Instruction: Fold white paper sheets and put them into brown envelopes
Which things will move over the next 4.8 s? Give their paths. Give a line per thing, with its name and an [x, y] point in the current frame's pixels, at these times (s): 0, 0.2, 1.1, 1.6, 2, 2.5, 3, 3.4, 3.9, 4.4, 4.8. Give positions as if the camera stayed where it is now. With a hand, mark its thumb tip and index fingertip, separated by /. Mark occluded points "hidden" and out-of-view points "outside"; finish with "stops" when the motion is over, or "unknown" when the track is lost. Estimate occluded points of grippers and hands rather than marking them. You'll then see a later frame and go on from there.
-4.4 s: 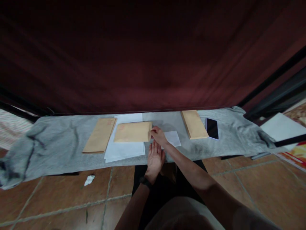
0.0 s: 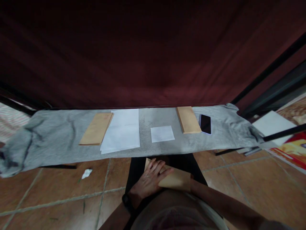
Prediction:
brown envelope: [167, 176] [166, 176] [162, 175] [151, 163] [153, 165] [144, 156] [137, 155] [136, 155] [136, 156] [135, 158] [139, 158]
folded white paper: [163, 134] [163, 134] [163, 134] [163, 134] [163, 134] [163, 134] [162, 133] [162, 132] [166, 142] [166, 147] [163, 148]
left hand: [162, 184]/[171, 170] [162, 184]/[169, 169] [161, 185]/[166, 167] [148, 171]/[150, 155] [150, 173]/[151, 157] [143, 163]/[141, 147] [137, 162]/[134, 146] [137, 163]/[133, 147] [138, 163]/[133, 148] [137, 165]/[134, 150] [140, 165]/[137, 150]

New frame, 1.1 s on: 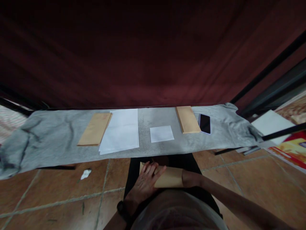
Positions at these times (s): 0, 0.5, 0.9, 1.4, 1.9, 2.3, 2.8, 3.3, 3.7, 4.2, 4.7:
brown envelope: [162, 176] [150, 164] [153, 165] [143, 156] [136, 155] [135, 155] [135, 157] [134, 159] [138, 159] [145, 159] [146, 160]
folded white paper: [162, 134] [162, 134] [162, 134] [162, 134] [162, 133] [161, 132] [166, 142] [165, 147] [162, 149] stops
left hand: [161, 185]/[165, 168] [147, 172]/[149, 155] [150, 173]/[150, 157] [143, 163]/[140, 148] [137, 163]/[133, 146] [136, 163]/[132, 148] [137, 163]/[132, 149] [137, 165]/[133, 151] [139, 165]/[137, 150] [146, 167]/[141, 150] [148, 167]/[143, 151]

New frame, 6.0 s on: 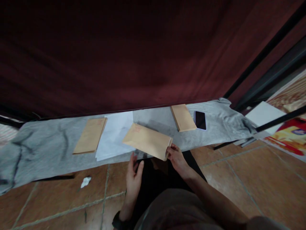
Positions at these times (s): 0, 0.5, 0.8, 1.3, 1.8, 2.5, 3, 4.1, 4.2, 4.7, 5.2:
brown envelope: [147, 141] [150, 137] [153, 133] [155, 126] stops
left hand: [143, 162]/[134, 154] [163, 158]/[161, 156] [158, 154]/[155, 153] [154, 140]/[152, 139] [151, 142]/[148, 137] [148, 144]/[155, 138] [149, 145]/[154, 140] [156, 120]/[155, 114] [156, 119]/[155, 114] [158, 124]/[159, 118] [160, 132]/[162, 126]
right hand: [165, 149]/[166, 147] [164, 149]/[165, 148] [164, 148]/[164, 146] [164, 136]/[166, 138] [164, 141]/[160, 134] [162, 141]/[159, 137] [163, 140]/[160, 138] stops

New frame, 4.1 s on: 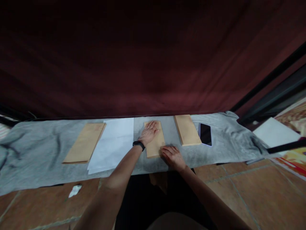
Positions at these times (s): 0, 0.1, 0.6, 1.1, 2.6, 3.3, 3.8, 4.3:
left hand: [158, 131]/[157, 124] [158, 129]/[158, 123] [160, 134]/[162, 128] [162, 144]/[164, 137] [162, 168]/[164, 153] stops
right hand: [163, 155]/[161, 151] [163, 155]/[160, 151] [164, 155]/[161, 152] [164, 154]/[162, 152] [158, 132]/[158, 126] [160, 148]/[157, 139] [162, 152]/[157, 145] [152, 137]/[151, 130]

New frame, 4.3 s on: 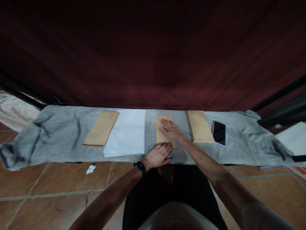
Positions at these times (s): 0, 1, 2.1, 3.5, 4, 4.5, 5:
left hand: [170, 160]/[173, 148] [170, 160]/[171, 151] [170, 158]/[169, 145] [169, 157]/[169, 146] [169, 156]/[168, 146] stops
right hand: [162, 130]/[161, 123] [163, 143]/[155, 144] [171, 149]/[166, 139] [168, 125]/[168, 120] [169, 135]/[167, 127] [169, 144]/[167, 135] [171, 156]/[168, 145]

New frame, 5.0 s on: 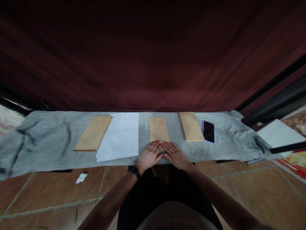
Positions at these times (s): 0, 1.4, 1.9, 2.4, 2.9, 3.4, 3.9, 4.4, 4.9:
left hand: [162, 154]/[163, 145] [166, 129]/[167, 123] [167, 139]/[168, 131] [167, 144]/[169, 136] unknown

